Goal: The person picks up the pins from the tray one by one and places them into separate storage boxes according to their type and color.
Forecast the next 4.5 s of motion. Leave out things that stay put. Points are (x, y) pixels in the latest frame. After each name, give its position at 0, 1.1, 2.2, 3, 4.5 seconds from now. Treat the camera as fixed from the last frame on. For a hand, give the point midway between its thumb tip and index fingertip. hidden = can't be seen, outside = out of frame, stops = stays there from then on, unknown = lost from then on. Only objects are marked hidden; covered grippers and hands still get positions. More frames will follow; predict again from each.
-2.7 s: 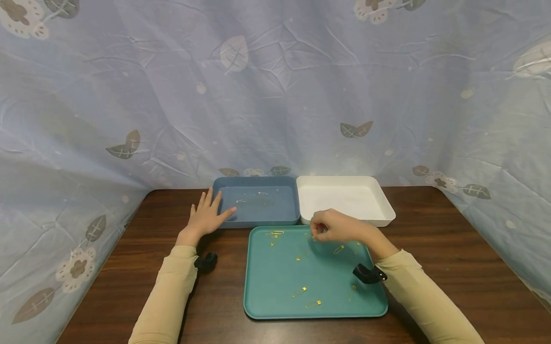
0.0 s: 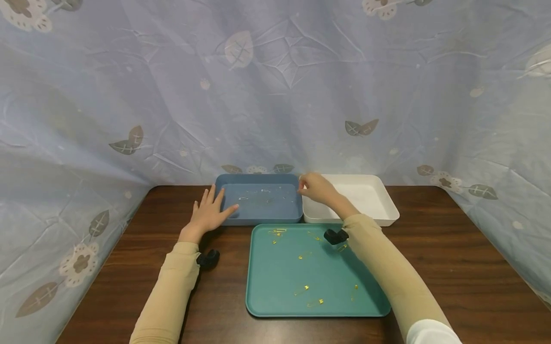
right hand: (299, 191) (345, 202) (370, 198) stops

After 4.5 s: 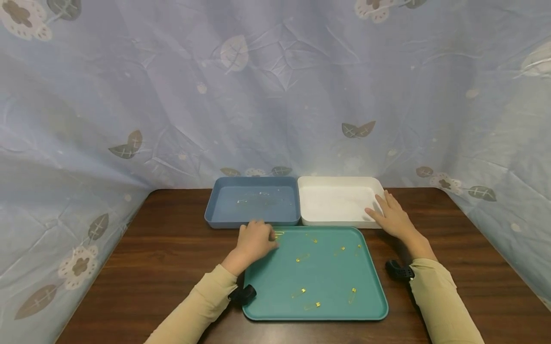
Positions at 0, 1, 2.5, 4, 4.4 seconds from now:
left hand: (276, 243) (271, 243) (302, 206) (322, 176) (321, 174)

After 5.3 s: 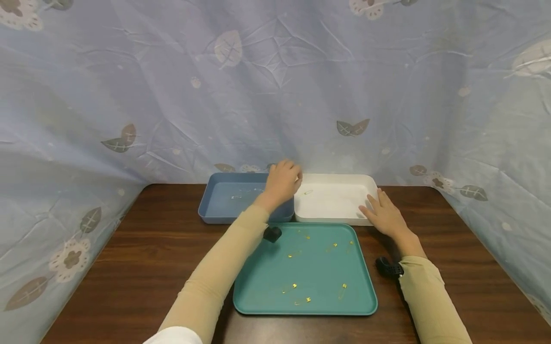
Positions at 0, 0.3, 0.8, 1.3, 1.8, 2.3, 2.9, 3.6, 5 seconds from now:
left hand: (298, 177) (287, 180) (265, 197) (261, 215) (264, 230) (261, 232) (260, 234) (264, 233) (296, 193)

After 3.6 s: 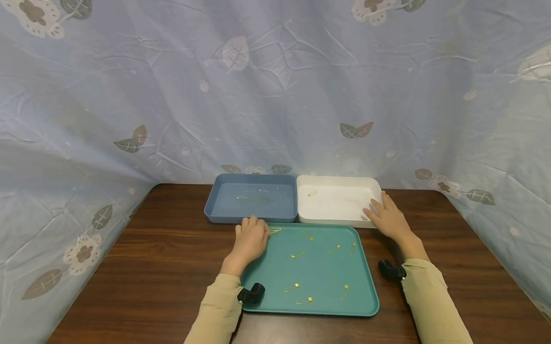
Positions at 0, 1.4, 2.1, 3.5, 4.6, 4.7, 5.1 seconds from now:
gold safety pin: (272, 233) hidden hidden hidden (325, 193) stops
left hand: (268, 232) (299, 194) (312, 178) (331, 176) (305, 179) (300, 180) (284, 187)

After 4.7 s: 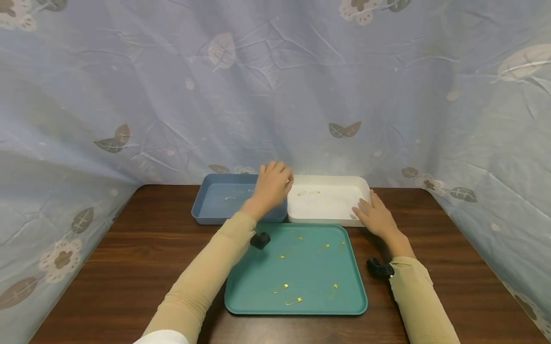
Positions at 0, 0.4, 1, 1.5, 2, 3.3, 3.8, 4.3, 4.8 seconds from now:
gold safety pin: hidden hidden (265, 229) (265, 229) (265, 229) (264, 231) (264, 231) (274, 225) (283, 219)
left hand: (289, 180) (273, 187) (261, 203) (261, 216) (262, 225) (257, 232) (257, 232) (265, 226) (276, 220)

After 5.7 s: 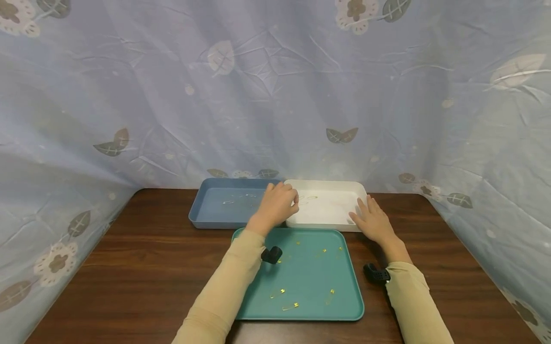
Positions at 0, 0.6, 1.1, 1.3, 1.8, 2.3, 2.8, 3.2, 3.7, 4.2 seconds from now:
left hand: (294, 203) (311, 194) (323, 188) (325, 188) (328, 186) (329, 186) (330, 187) (322, 190) (303, 194) (284, 206)

